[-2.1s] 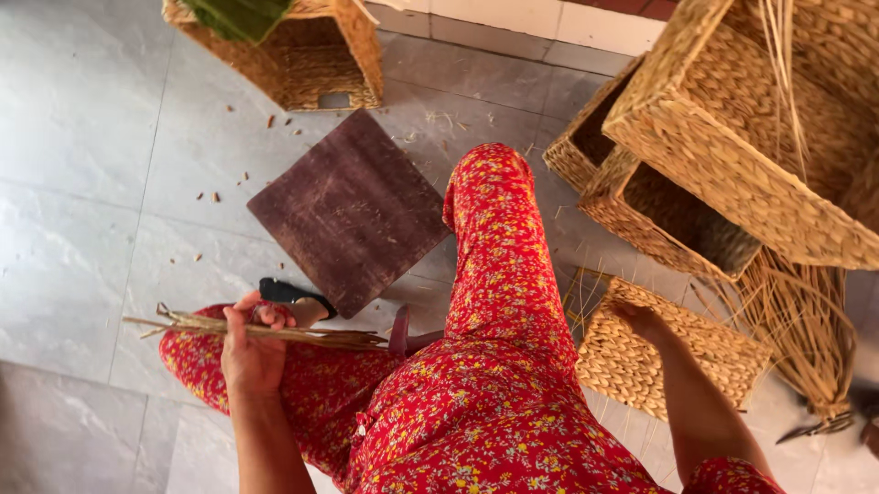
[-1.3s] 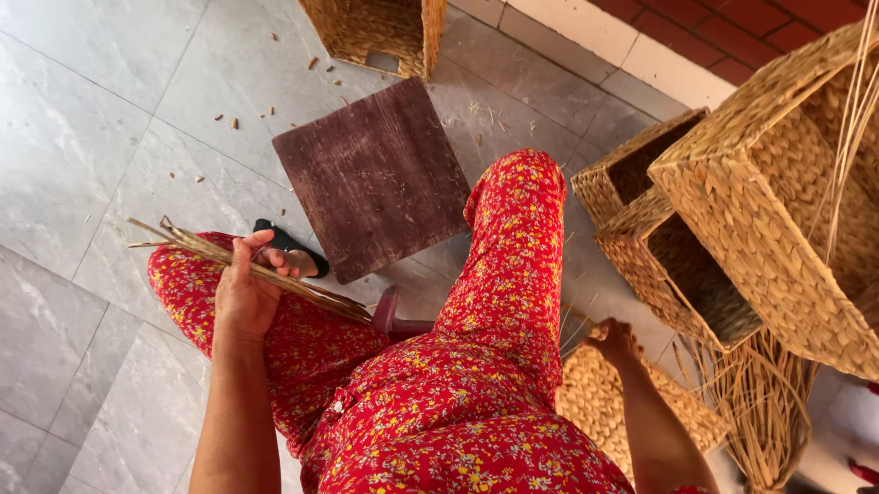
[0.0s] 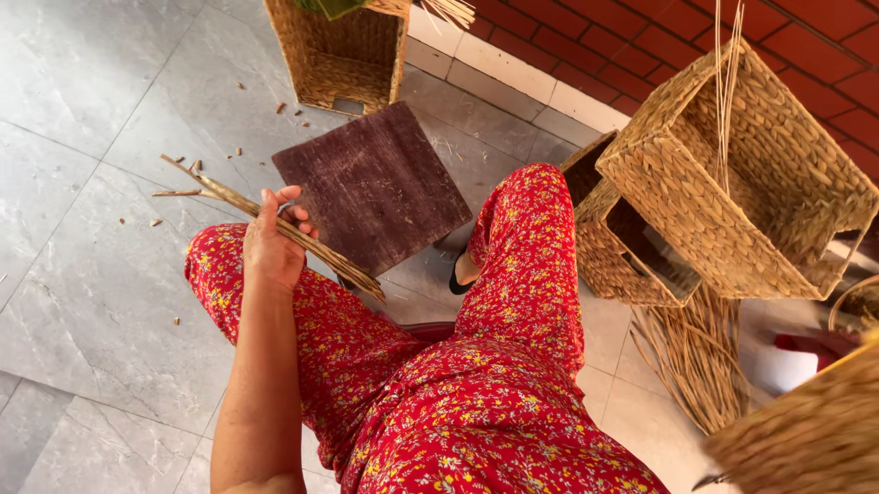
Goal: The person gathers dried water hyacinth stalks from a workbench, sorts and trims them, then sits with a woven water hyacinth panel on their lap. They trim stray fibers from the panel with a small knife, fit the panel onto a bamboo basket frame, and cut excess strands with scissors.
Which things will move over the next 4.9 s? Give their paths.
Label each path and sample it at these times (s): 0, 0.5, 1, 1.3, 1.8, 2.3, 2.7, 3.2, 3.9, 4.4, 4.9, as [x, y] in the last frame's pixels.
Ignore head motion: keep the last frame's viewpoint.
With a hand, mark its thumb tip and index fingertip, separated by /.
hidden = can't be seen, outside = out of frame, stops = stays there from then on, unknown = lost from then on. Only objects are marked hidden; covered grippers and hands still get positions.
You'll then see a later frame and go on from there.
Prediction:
rectangular woven water hyacinth panel: hidden hidden [388, 3] outside [366, 145] [389, 195] [390, 199] [403, 197] stops
small bunch of dried stalks: [275, 224] [272, 257] [253, 241] outside [109, 165] [233, 201] [228, 202] [237, 199] [765, 205] [720, 190] [724, 212]
left hand: [262, 190]/[295, 191] [278, 219]/[305, 212] [168, 210]/[197, 184] outside [63, 74]/[95, 102] [220, 143]/[236, 157] [220, 157]/[234, 170] [253, 182]/[269, 161] [379, 224]/[381, 203] [262, 271]/[257, 257] [273, 287]/[249, 265]

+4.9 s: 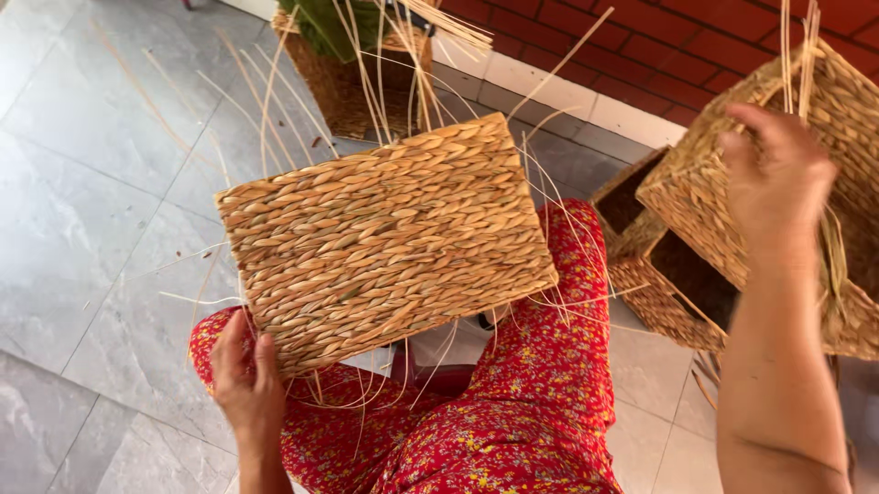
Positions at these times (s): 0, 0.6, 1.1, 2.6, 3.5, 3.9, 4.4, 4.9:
small black-handled knife: [404, 14] hidden hidden hidden [515, 300] [505, 300] [499, 298] [524, 297]
left hand: [261, 339]/[237, 316] [256, 363]/[231, 335] [239, 361]/[224, 335] [275, 350]/[252, 324] [461, 260]/[454, 254] [462, 257]/[454, 253] [460, 247]/[451, 244] [424, 221]/[428, 217]
right hand: [726, 144]/[734, 117] [622, 146]/[610, 141] [627, 200]/[619, 183] unknown

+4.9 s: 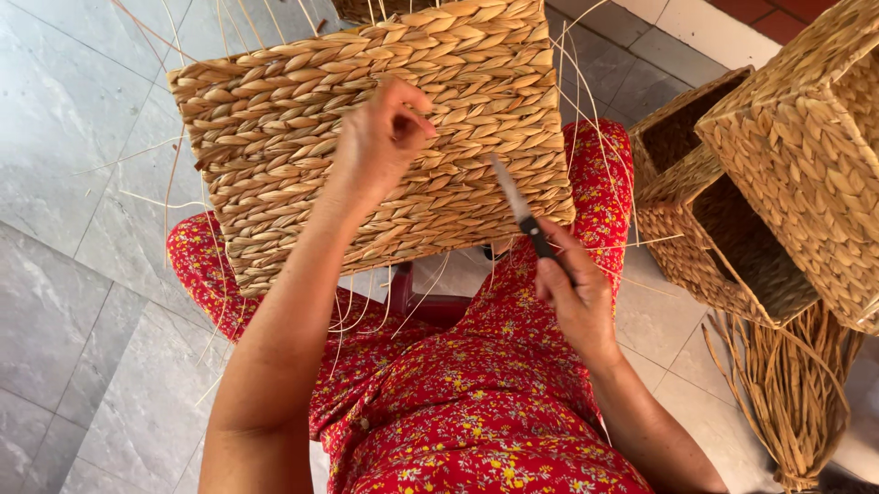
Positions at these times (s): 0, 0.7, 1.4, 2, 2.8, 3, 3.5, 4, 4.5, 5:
small black-handled knife: [527, 224] [502, 201] [523, 215] [561, 177] [517, 157] [520, 172] [509, 204] [503, 225] [449, 213] [439, 218]
left hand: [422, 120]/[427, 115] [458, 145]/[450, 143] [445, 108]/[440, 110] [508, 108]/[501, 110] [498, 100]/[493, 102] [495, 89]/[492, 92] [449, 41]/[446, 45] [417, 158]/[412, 154] [396, 158]/[389, 154] [401, 150]/[392, 146]
right hand: [538, 264]/[538, 221] [516, 236]/[515, 198] [541, 251]/[539, 215] [572, 212]/[575, 179] [533, 197]/[532, 161] [539, 204]/[534, 168] [537, 237]/[529, 205] [526, 257]/[521, 217] [469, 239]/[459, 205] [458, 243]/[447, 207]

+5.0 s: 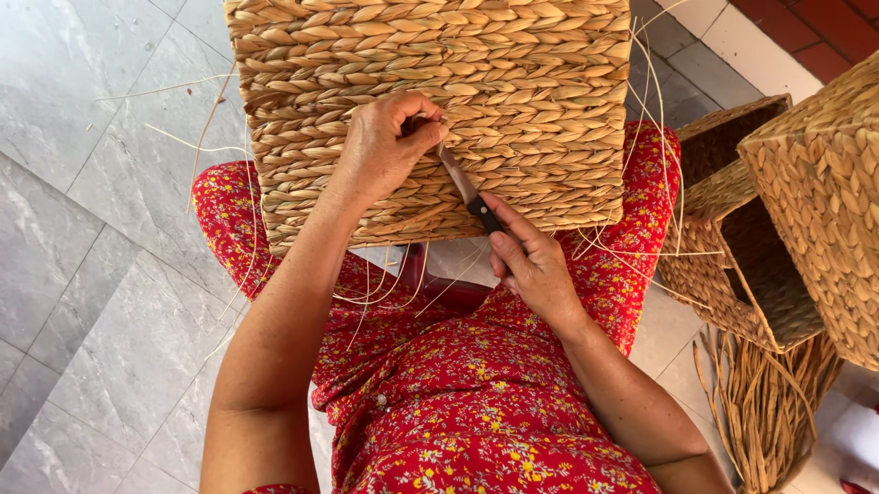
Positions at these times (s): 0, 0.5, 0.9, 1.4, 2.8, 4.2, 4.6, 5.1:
small black-handled knife: [475, 204] [480, 235] [560, 234] [571, 254] [528, 211] [503, 232] [493, 228] [550, 241]
left hand: [448, 127]/[438, 122] [420, 94]/[418, 98] [432, 141]/[431, 144] [498, 152]/[496, 148] [505, 145]/[488, 144] [430, 209]/[423, 203] [433, 202]/[426, 197] [164, 143]/[147, 132]
right hand: [492, 232]/[484, 194] [503, 264]/[495, 224] [578, 266]/[572, 234] [580, 277]/[590, 249] [536, 237]/[543, 213] [527, 245]/[515, 222] [516, 237]/[502, 216] [575, 257]/[561, 234]

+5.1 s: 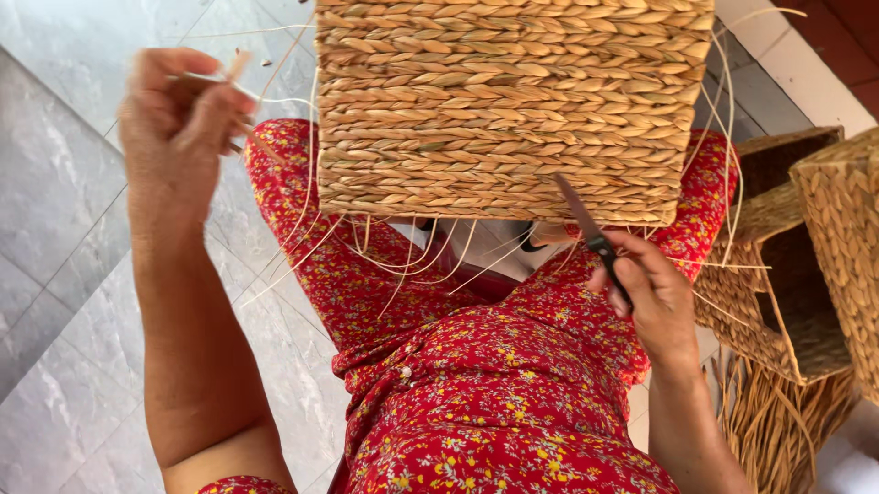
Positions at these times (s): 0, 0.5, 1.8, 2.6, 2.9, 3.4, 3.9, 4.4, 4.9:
small black-handled knife: [595, 240] [528, 200] [529, 161] [488, 185] [430, 177] [411, 173] [471, 206] [453, 206] [495, 209]
left hand: [234, 86]/[219, 72] [427, 152]/[419, 123] [448, 126]/[436, 121] [383, 140]/[372, 132] [355, 136]/[343, 130] [355, 128]/[345, 126] [359, 180]/[347, 169] [379, 182]/[367, 175] [253, 131]/[250, 132]
right hand: [620, 260]/[607, 234] [543, 222]/[544, 189] [555, 172]/[537, 153] [508, 200]/[497, 169] [452, 191]/[437, 163] [433, 184]/[415, 165] [492, 219]/[478, 191] [469, 222]/[456, 190] [510, 228]/[500, 197]

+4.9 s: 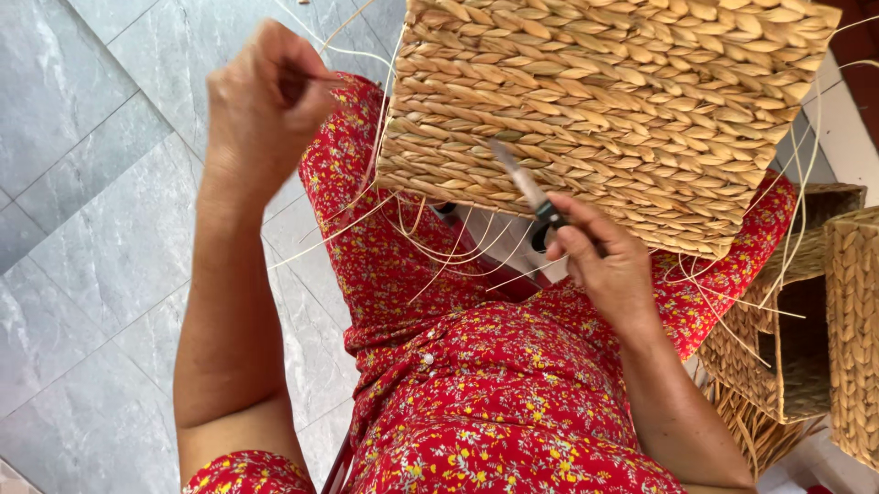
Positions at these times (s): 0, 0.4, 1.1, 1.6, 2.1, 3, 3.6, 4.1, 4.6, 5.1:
rectangular woven water hyacinth panel: [597, 110] [597, 110] [597, 110] [597, 110] [597, 110] [597, 110] [597, 110] [587, 102] [577, 104] [567, 106]
small black-handled knife: [544, 210] [540, 189] [519, 64] [514, 65] [602, 117] [536, 75] [527, 112] [645, 159] [646, 164] [638, 166]
left hand: [317, 79]/[315, 79] [370, 35]/[375, 32] [435, 29]/[427, 18] outside [395, 23]/outside [488, 4]/outside outside [476, 28]/outside outside outside
right hand: [557, 233]/[551, 199] [558, 216]/[554, 179] [532, 95]/[524, 46] [530, 90]/[518, 45] [610, 148]/[614, 112] [555, 99]/[545, 65] [557, 138]/[545, 106] [652, 190]/[661, 156] [647, 194]/[659, 159] [642, 196]/[653, 162]

